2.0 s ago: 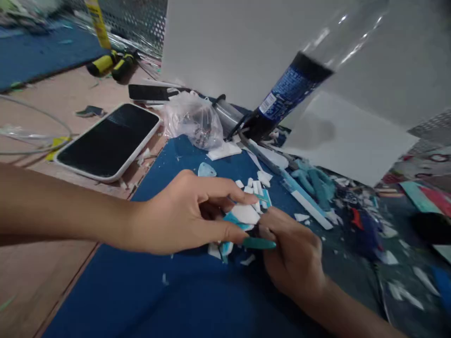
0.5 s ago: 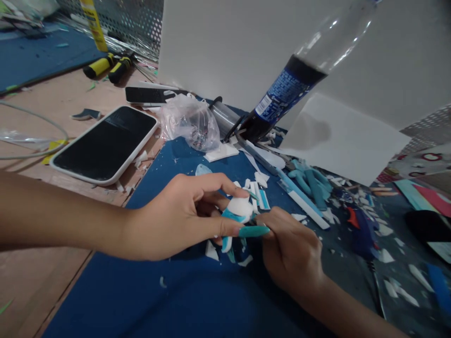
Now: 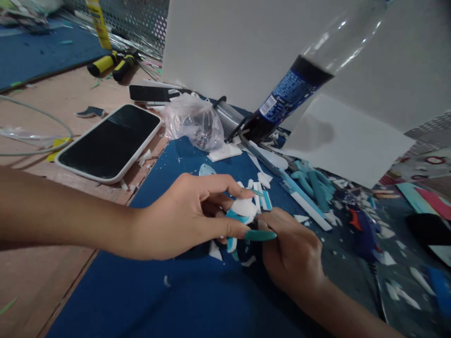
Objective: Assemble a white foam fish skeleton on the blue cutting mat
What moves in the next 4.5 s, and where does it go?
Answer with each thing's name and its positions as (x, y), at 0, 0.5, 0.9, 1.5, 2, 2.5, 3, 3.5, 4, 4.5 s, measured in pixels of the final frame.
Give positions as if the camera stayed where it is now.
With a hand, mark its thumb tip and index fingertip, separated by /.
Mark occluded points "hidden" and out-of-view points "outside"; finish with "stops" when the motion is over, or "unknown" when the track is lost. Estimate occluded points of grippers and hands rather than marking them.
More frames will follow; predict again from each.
teal and white foam fish tail piece: (238, 215) (238, 216) (238, 216) (241, 212) (240, 224) (241, 224) (240, 224) (242, 225) (237, 229) (236, 233)
green-handled craft knife: hidden hidden hidden (264, 218) (262, 211) (259, 214) (262, 217) (261, 217) (262, 222) (260, 227)
white foam offcut: (244, 207) (244, 207) (244, 208) (251, 201) (257, 234) (255, 232) (251, 233) (255, 233) (250, 238) (249, 242)
left hand: (250, 229)/(255, 203) (250, 231)/(254, 206) (250, 232)/(253, 208) (255, 237)/(244, 199) (245, 225)/(263, 208) (241, 224)/(257, 209) (241, 225)/(257, 210) (245, 248)/(263, 202) (247, 239)/(246, 233) (247, 241)/(249, 234)
right hand: (260, 218)/(260, 240) (259, 219)/(259, 241) (257, 219)/(256, 239) (261, 219)/(258, 233) (269, 230)/(255, 227) (270, 234)/(265, 241) (272, 233)/(264, 238) (273, 232)/(263, 237) (269, 237)/(258, 239) (268, 235)/(260, 245)

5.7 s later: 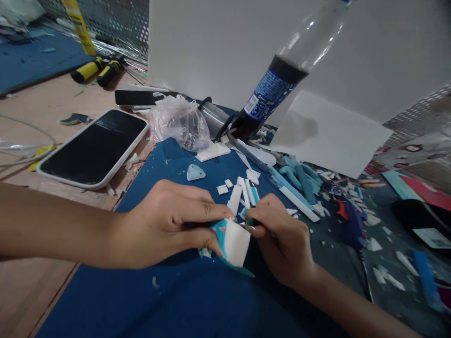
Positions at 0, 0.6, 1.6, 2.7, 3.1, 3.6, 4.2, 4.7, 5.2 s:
teal and white foam fish tail piece: (220, 232) (226, 228) (224, 229) (223, 214) (222, 209) (222, 211) (222, 219) (225, 227) (226, 224)
green-handled craft knife: (248, 223) (264, 204) (273, 203) (287, 197) (250, 202) (248, 223) (243, 226) (242, 230) (239, 235)
white foam offcut: (237, 243) (244, 171) stops
left hand: (225, 237)/(244, 231) (229, 239)/(241, 212) (223, 238)/(236, 194) (229, 231)/(234, 204) (227, 224)/(235, 203) (226, 223)/(237, 202) (224, 226)/(245, 203) (227, 235)/(251, 209) (226, 239)/(252, 209)
right hand: (253, 230)/(247, 235) (269, 200)/(253, 220) (252, 199)/(252, 206) (276, 206)/(261, 229) (252, 213)/(238, 228) (256, 223)/(258, 261) (247, 226)/(258, 263) (245, 230)/(256, 269) (243, 235)/(255, 271)

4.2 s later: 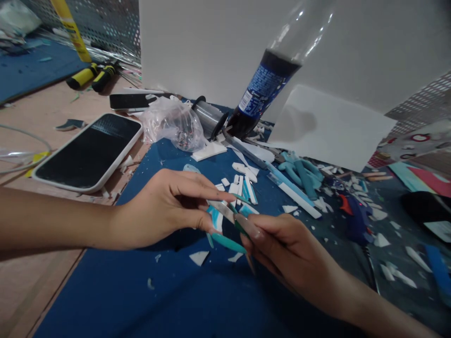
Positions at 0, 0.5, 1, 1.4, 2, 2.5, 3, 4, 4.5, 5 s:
teal and white foam fish tail piece: (215, 218) (217, 225) (218, 222) (218, 224) (216, 212) (214, 209) (210, 206) (226, 211) (225, 222) (225, 226)
green-handled craft knife: (238, 224) (236, 228) (233, 233) (228, 240) (268, 216) (249, 228) (257, 218) (265, 201) (249, 210) (253, 207)
left hand: (218, 224)/(237, 200) (221, 234)/(243, 206) (220, 237)/(243, 206) (220, 241)/(243, 213) (219, 221)/(233, 201) (215, 212)/(230, 193) (212, 210)/(227, 198) (220, 223)/(233, 200) (220, 228)/(211, 216) (229, 241)/(222, 208)
right hand: (241, 224)/(254, 262) (238, 228)/(251, 268) (235, 233)/(250, 270) (234, 241)/(250, 281) (268, 205)/(253, 237) (229, 241)/(226, 239) (236, 229)/(248, 242) (240, 200)/(243, 212) (227, 216)/(237, 227) (233, 211)/(240, 227)

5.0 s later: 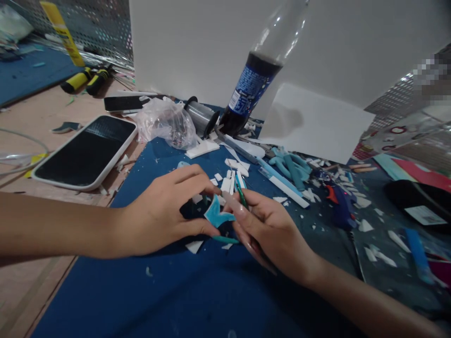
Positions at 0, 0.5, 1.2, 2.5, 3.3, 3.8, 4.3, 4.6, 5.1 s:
teal and white foam fish tail piece: (217, 215) (215, 213) (212, 202) (211, 203) (212, 201) (212, 203) (209, 206) (210, 201) (212, 204)
green-handled craft knife: (242, 195) (245, 197) (243, 194) (235, 198) (235, 197) (233, 198) (226, 206) (242, 196) (237, 214)
left hand: (221, 228)/(214, 199) (220, 224)/(212, 214) (224, 226)/(209, 207) (224, 226)/(216, 208) (221, 223)/(212, 206) (222, 223)/(216, 209) (222, 225)/(215, 210) (219, 224)/(211, 203) (213, 217)/(218, 201)
right hand: (223, 200)/(231, 215) (221, 202)/(235, 216) (245, 198)/(245, 222) (236, 203)/(254, 230) (237, 202)/(251, 228) (234, 204)/(250, 231) (225, 207)/(239, 237) (243, 192)/(234, 222) (212, 220)/(211, 226)

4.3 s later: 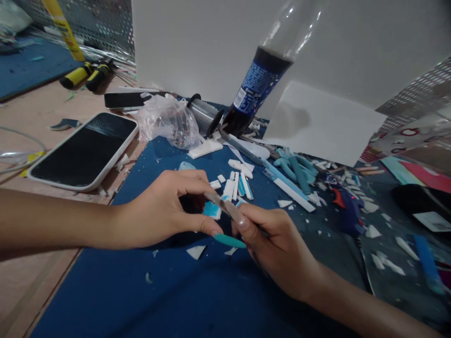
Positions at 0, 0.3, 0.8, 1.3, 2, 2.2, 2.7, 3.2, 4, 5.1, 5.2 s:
teal and white foam fish tail piece: (212, 210) (213, 205) (216, 208) (218, 201) (219, 206) (218, 202) (217, 188) (222, 209) (221, 211) (215, 214) (215, 213)
green-handled craft knife: (230, 210) (247, 201) (242, 220) (246, 209) (253, 209) (253, 208) (258, 205) (271, 200) (269, 203) (232, 215) (234, 213)
left hand: (226, 231)/(218, 214) (222, 230)/(214, 207) (216, 221)/(221, 204) (219, 215)/(223, 178) (223, 220)/(244, 188) (223, 213)/(240, 181) (224, 199)/(233, 175) (225, 214)/(233, 201) (219, 235)/(238, 197) (222, 237)/(224, 207) (223, 236)/(222, 205)
right hand: (230, 212)/(243, 244) (249, 197)/(238, 228) (216, 226)/(214, 232) (226, 213)/(214, 213) (237, 221)/(218, 209) (237, 220)/(218, 206) (244, 206)/(229, 205) (250, 209)/(246, 205) (252, 209)/(238, 203) (230, 218)/(249, 243) (233, 216)/(254, 241)

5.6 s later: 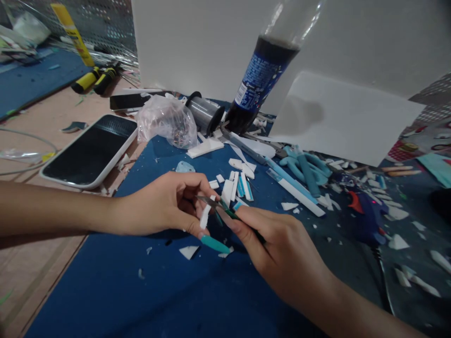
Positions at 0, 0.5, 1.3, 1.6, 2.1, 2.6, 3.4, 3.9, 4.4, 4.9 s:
teal and white foam fish tail piece: (206, 213) (206, 214) (211, 202) (212, 202) (213, 199) (212, 196) (206, 189) (210, 275) (244, 291) (226, 185)
green-handled craft knife: (228, 210) (228, 215) (272, 207) (272, 207) (270, 205) (261, 198) (281, 221) (294, 182) (264, 189) (275, 198)
left hand: (212, 238)/(213, 206) (213, 238)/(214, 207) (213, 216)/(226, 187) (214, 213)/(225, 187) (217, 207)/(226, 185) (215, 211)/(230, 182) (211, 196)/(226, 192) (206, 279)/(226, 280) (239, 315)/(262, 315) (198, 181)/(215, 171)
right hand: (229, 218)/(250, 244) (226, 220)/(244, 246) (273, 191)/(243, 205) (272, 191)/(262, 245) (272, 187)/(243, 197) (263, 195)/(246, 215) (279, 173)/(272, 211) (264, 180)/(287, 192) (267, 195)/(276, 194) (262, 200)/(286, 201)

